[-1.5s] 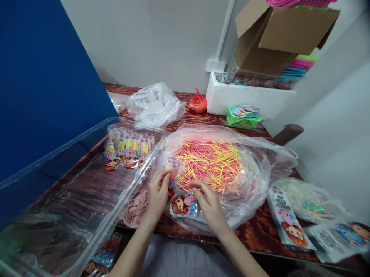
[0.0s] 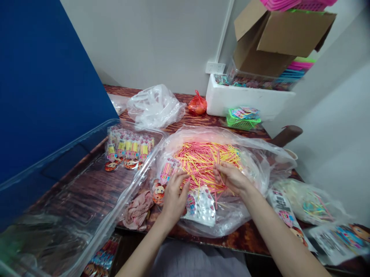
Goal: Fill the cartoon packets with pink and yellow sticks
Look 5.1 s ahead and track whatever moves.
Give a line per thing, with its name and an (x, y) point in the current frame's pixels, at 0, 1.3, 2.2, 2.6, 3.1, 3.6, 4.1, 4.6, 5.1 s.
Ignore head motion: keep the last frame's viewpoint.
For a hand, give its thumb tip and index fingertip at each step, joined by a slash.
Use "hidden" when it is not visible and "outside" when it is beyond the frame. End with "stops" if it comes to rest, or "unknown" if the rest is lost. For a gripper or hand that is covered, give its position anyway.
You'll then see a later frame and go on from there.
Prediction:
bunch of pink and yellow sticks: (220, 169) (210, 199) (214, 203) (221, 202) (223, 197) (221, 199) (222, 190) (218, 191) (212, 200)
left hand: (188, 181)/(192, 177) (194, 192)/(195, 197) (198, 202)/(198, 195) (194, 194)/(194, 199) (193, 190)/(198, 191) (193, 193)/(195, 198) (190, 192)/(195, 194) (188, 193)/(193, 193) (186, 195)/(191, 194)
right hand: (214, 165)/(217, 169) (205, 200)/(203, 204) (209, 202)/(204, 204) (215, 200)/(210, 200) (217, 195)/(215, 194) (217, 196)/(215, 196) (220, 187)/(218, 187) (215, 189)/(213, 188) (206, 199)/(200, 199)

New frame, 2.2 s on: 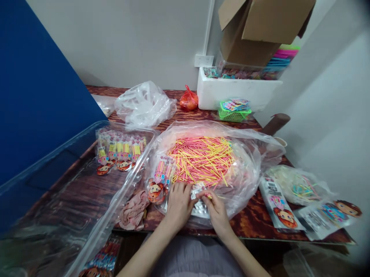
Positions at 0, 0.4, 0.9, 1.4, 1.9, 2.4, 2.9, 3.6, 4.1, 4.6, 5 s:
cartoon packet: (195, 202) (194, 202) (191, 199) (190, 201) (189, 197) (188, 196) (186, 200) (186, 200) (187, 200) (185, 200) (187, 204)
bunch of pink and yellow sticks: (208, 196) (214, 195) (216, 190) (214, 191) (214, 183) (211, 185) (206, 194) (209, 189) (219, 185) (229, 181) (202, 213)
left hand: (193, 196)/(193, 190) (188, 189)/(189, 195) (187, 186)/(192, 186) (187, 189)/(189, 193) (183, 188)/(189, 190) (181, 189)/(187, 189) (180, 191)/(185, 189) (180, 192)/(185, 190) (181, 193)/(186, 192) (180, 192)/(185, 192) (189, 190)/(191, 193)
right hand: (203, 196)/(198, 199) (208, 193)/(203, 194) (210, 188)/(208, 187) (209, 189)/(208, 189) (212, 180)/(211, 180) (208, 182)/(206, 182) (199, 193)/(194, 193) (207, 188)/(204, 192) (219, 173)/(220, 176) (224, 176)/(225, 180) (197, 205)/(197, 211)

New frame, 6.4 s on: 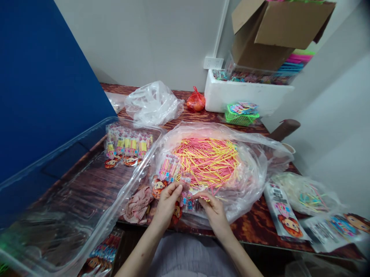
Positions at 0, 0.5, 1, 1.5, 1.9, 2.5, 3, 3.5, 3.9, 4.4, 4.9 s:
cartoon packet: (185, 197) (185, 197) (185, 197) (182, 197) (183, 198) (183, 199) (183, 199) (184, 200) (188, 202) (189, 206) (189, 208)
bunch of pink and yellow sticks: (204, 198) (204, 198) (208, 196) (222, 164) (218, 176) (211, 187) (209, 190) (211, 191) (216, 183) (217, 176) (209, 175)
left hand: (184, 186)/(186, 188) (182, 187)/(184, 189) (181, 187)/(185, 189) (180, 188)/(184, 189) (182, 188)/(185, 190) (183, 190)/(186, 193) (184, 190)/(186, 193) (184, 191)/(187, 193) (188, 194)/(191, 195) (189, 197)/(193, 198) (191, 197)/(195, 199)
right hand: (199, 198)/(193, 198) (198, 198)/(194, 200) (201, 194)/(197, 192) (218, 163)/(216, 165) (213, 173)/(206, 171) (205, 185)/(197, 182) (202, 188)/(195, 185) (204, 189)/(196, 188) (210, 182)/(203, 180) (213, 172)/(210, 171) (210, 169)/(206, 170)

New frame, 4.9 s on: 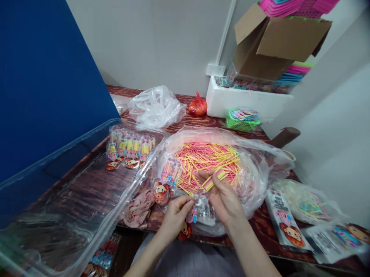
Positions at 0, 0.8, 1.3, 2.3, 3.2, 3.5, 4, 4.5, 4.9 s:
cartoon packet: (191, 214) (193, 217) (192, 216) (187, 211) (167, 180) stops
bunch of pink and yellow sticks: (213, 180) (213, 190) (212, 189) (192, 199) hidden hidden hidden hidden hidden
bunch of pink and yellow sticks: hidden hidden hidden hidden hidden hidden hidden (228, 159) (206, 211)
left hand: (194, 202)/(198, 204) (196, 207)/(201, 212) (196, 204)/(199, 207) (192, 203)/(194, 203) (196, 206)/(199, 208) (195, 208)/(201, 196) (196, 208)/(201, 197) (195, 208)/(201, 198) (196, 190)/(195, 176)
right hand: (215, 175)/(210, 176) (211, 184)/(212, 184) (207, 189)/(202, 186) (200, 195)/(195, 190) (218, 169)/(212, 166) (216, 167)/(214, 167) (224, 155)/(225, 159) (223, 160)/(227, 165) (198, 201)/(199, 207)

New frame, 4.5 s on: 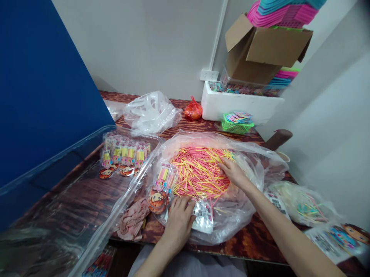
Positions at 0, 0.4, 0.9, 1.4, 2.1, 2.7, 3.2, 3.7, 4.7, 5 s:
cartoon packet: (200, 215) (200, 215) (200, 215) (200, 215) (200, 216) (198, 217) (193, 214) (190, 215) (182, 221) (162, 188)
bunch of pink and yellow sticks: (223, 163) (202, 219) (203, 213) (209, 216) (209, 218) (210, 221) (211, 219) (216, 209) (185, 207) hidden
left hand: (192, 216)/(197, 204) (191, 197)/(191, 182) (187, 204)/(192, 203) (192, 211)/(197, 201) (195, 207)/(194, 212) (196, 205)/(198, 208) (190, 195)/(193, 196) (185, 200)/(188, 207) (182, 205)/(185, 206) (161, 183)/(163, 183)
right hand: (218, 164)/(222, 169) (193, 209)/(195, 215) (199, 211)/(196, 209) (203, 213)/(200, 217) (203, 216)/(198, 219) (204, 218)/(197, 219) (204, 217)/(197, 218) (209, 205)/(205, 205) (190, 205)/(186, 202) (200, 178)/(195, 177)

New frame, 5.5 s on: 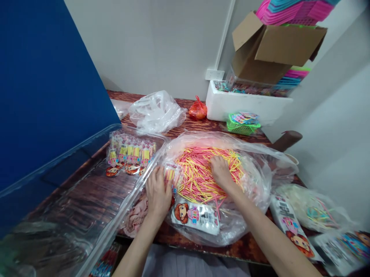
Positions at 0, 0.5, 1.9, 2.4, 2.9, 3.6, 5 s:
cartoon packet: (172, 181) (168, 187) stops
bunch of pink and yellow sticks: hidden (219, 163) (221, 207) (218, 177) (232, 194) (213, 213) (219, 204)
left hand: (169, 179)/(165, 167) (189, 189)/(192, 179) (204, 216)/(203, 209) (199, 207)/(200, 209) (201, 202)/(205, 199) (189, 197)/(189, 200) (192, 205)/(197, 205)
right hand: (211, 163)/(208, 165) (215, 164)/(213, 170) (218, 205)/(213, 208) (217, 176)/(216, 180) (228, 190)/(226, 188) (209, 212)/(204, 216) (214, 201)/(210, 203)

